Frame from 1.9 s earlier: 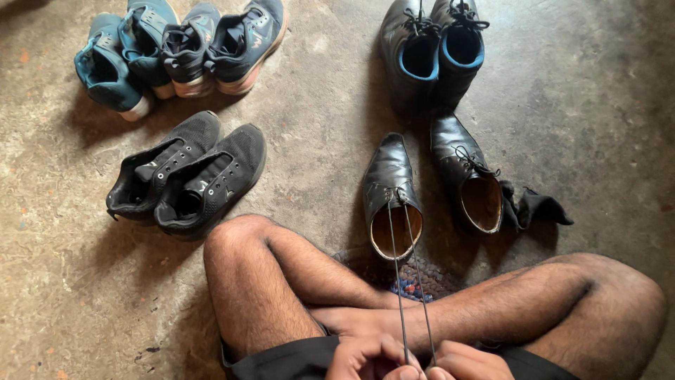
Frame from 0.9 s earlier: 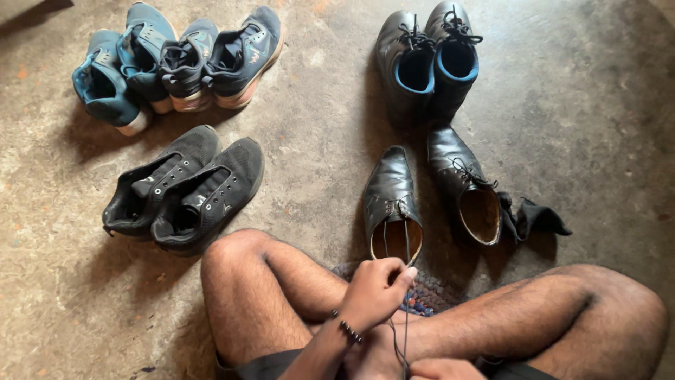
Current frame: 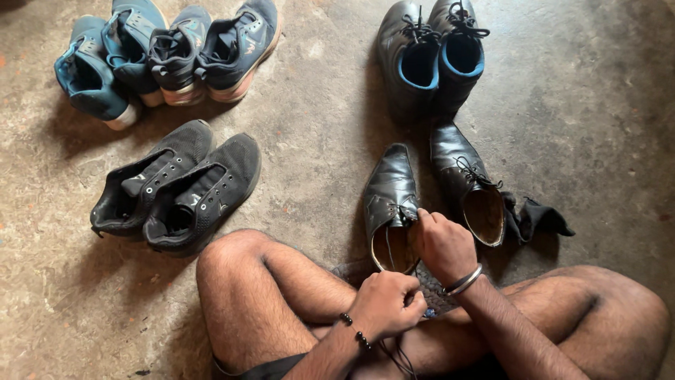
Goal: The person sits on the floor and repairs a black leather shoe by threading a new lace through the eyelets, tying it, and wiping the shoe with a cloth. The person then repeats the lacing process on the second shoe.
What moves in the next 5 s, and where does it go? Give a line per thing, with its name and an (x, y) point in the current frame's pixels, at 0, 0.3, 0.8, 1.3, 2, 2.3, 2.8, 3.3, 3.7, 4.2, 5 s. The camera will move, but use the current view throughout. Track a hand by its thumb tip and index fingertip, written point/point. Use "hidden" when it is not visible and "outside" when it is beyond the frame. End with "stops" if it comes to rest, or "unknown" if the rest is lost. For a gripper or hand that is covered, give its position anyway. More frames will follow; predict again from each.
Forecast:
thin black shoelace: (391, 259) (393, 261) (395, 274) (401, 282) (427, 270) (443, 283) (479, 293) (502, 255) (490, 252) (484, 253) (486, 263)
left hand: (421, 298)/(410, 300) (428, 300)/(415, 304) (404, 320)/(408, 312) (383, 344)/(383, 329) outside outside (476, 303)/(468, 291) (491, 264)/(488, 258) (480, 259)/(483, 245) (477, 267)/(478, 254) (474, 272)/(462, 265)
right hand: (420, 226)/(421, 210) (418, 226)/(419, 209) (417, 322)/(405, 297) (414, 375)/(404, 367) outside (475, 367)/(482, 354) (481, 298)/(482, 283) (484, 261)/(492, 246) (473, 251)/(490, 241) (473, 257)/(490, 245) (482, 269)/(499, 250)

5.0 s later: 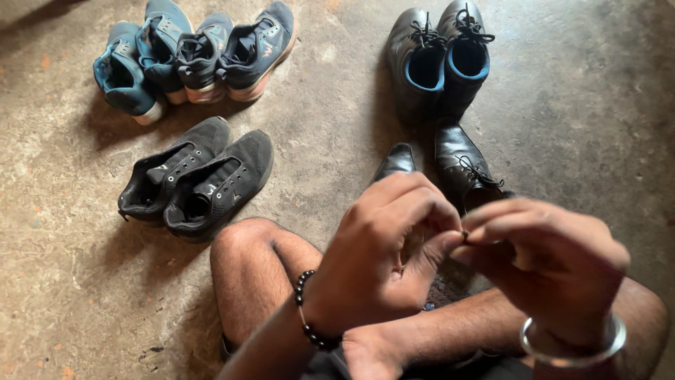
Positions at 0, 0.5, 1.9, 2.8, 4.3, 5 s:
black leather dress shoe: (398, 163) (394, 179) (389, 190) (389, 200) (390, 192) (391, 193)
thin black shoelace: (465, 235) (412, 244) (414, 254) (396, 216) (410, 209) (426, 208)
left hand: (451, 240)/(440, 234) (419, 243)/(405, 254) (417, 261)/(408, 259) (399, 187)/(396, 185) (403, 200)/(400, 198) (396, 214)/(392, 178)
right hand: (465, 245)/(479, 227) (413, 214)/(419, 215) (396, 233)/(397, 221) (394, 249)/(403, 239) (418, 202)/(411, 205) (486, 233)/(490, 226)

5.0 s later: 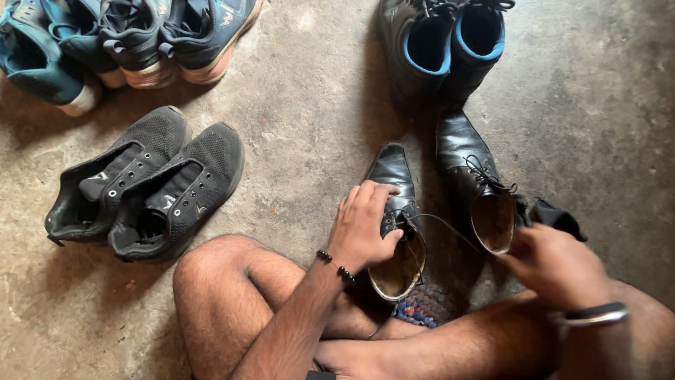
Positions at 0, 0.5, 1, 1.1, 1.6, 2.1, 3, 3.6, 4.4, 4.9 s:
thin black shoelace: (430, 217) (419, 231) (427, 233) (423, 231) (428, 234) (412, 226) (415, 235) (414, 229) (409, 230) (401, 239)
left hand: (399, 233)/(396, 191) (390, 236)/(395, 186) (383, 242)/(396, 188) (386, 245)/(396, 189) (375, 245)/(395, 191) (385, 243)/(393, 201) (409, 254)/(392, 251) (423, 248)/(417, 253) (402, 245)/(394, 255) (380, 220)/(368, 221)
right hand: (500, 253)/(504, 244) (428, 229)/(427, 221) (455, 246)/(459, 243) (450, 239)/(452, 233) (459, 252)/(464, 250) (427, 232)/(428, 224) (431, 238)/(435, 230) stops

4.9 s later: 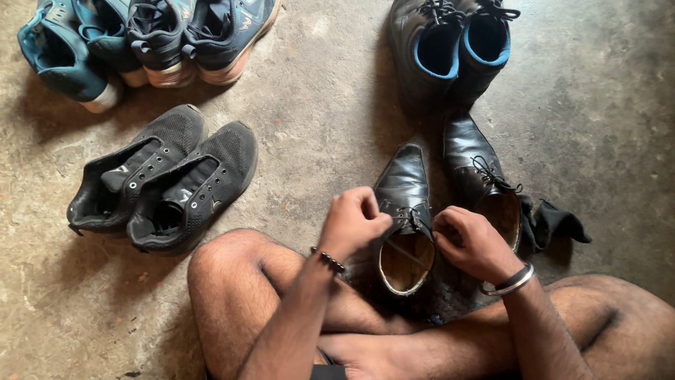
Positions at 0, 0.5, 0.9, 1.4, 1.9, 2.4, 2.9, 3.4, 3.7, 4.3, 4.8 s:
thin black shoelace: (406, 234) (401, 217) (386, 193) (415, 223) (412, 209) (408, 216) (396, 208) (392, 215) (393, 217) (358, 222) (396, 219)
left hand: (386, 216)/(374, 216) (380, 212)/(385, 199) (345, 190)/(349, 182) (401, 214)/(414, 200) (407, 204)/(403, 194) (402, 226)/(394, 214) (387, 213)/(391, 201) (390, 209)/(391, 205) (387, 209)/(387, 207) (305, 211)/(297, 196) (382, 222)/(376, 214)
right hand: (435, 237)/(437, 230) (420, 225)/(424, 205) (423, 204)/(413, 197) (413, 215)/(404, 201) (423, 213)/(422, 207) (417, 220)/(418, 215) (405, 216)/(409, 211) (403, 214)/(404, 208) (403, 215)/(405, 208) (435, 235)/(433, 221) (425, 228)/(432, 223)

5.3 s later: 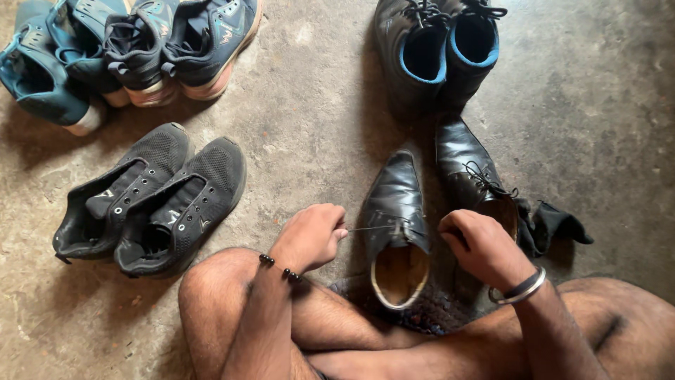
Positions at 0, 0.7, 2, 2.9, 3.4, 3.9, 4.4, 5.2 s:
thin black shoelace: (380, 227) (378, 231) (383, 228) (419, 226) (415, 222) (435, 239) (439, 243) (418, 235)
left hand: (348, 231)/(341, 226) (338, 243)/(341, 238) (339, 232)/(340, 227) (415, 228)/(410, 226) (418, 230)/(413, 204) (396, 249)/(407, 193) (377, 254)/(388, 200) (401, 252)/(408, 224)
right hand: (441, 236)/(442, 229) (431, 239)/(429, 230) (433, 241)/(434, 232) (430, 234)/(425, 229) (430, 226)/(422, 227) (472, 256)/(473, 253) (528, 287)/(527, 284) (447, 248)/(439, 244)

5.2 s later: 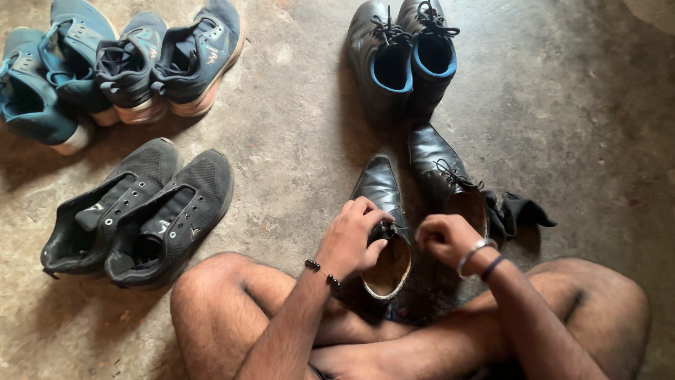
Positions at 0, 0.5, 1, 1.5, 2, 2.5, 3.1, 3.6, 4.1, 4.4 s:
thin black shoelace: (401, 231) (408, 229) (403, 225) (403, 223) (400, 226) (428, 225) (408, 224) (424, 214) (389, 220) (386, 224)
left hand: (386, 244)/(390, 217) (381, 244)/(403, 229) (378, 247)/(401, 231) (383, 243)/(402, 231) (388, 235)/(391, 208) (377, 232)/(379, 207) (384, 230)/(377, 217) (371, 228)/(375, 214) stops
right hand: (428, 240)/(421, 237) (415, 232)/(412, 219) (409, 225)/(409, 222) (410, 226)/(414, 220) (411, 233)/(412, 222) (525, 251)/(520, 243) (461, 205)/(461, 194) (539, 198)/(556, 184) (407, 231)/(404, 213) (395, 233)/(394, 222)

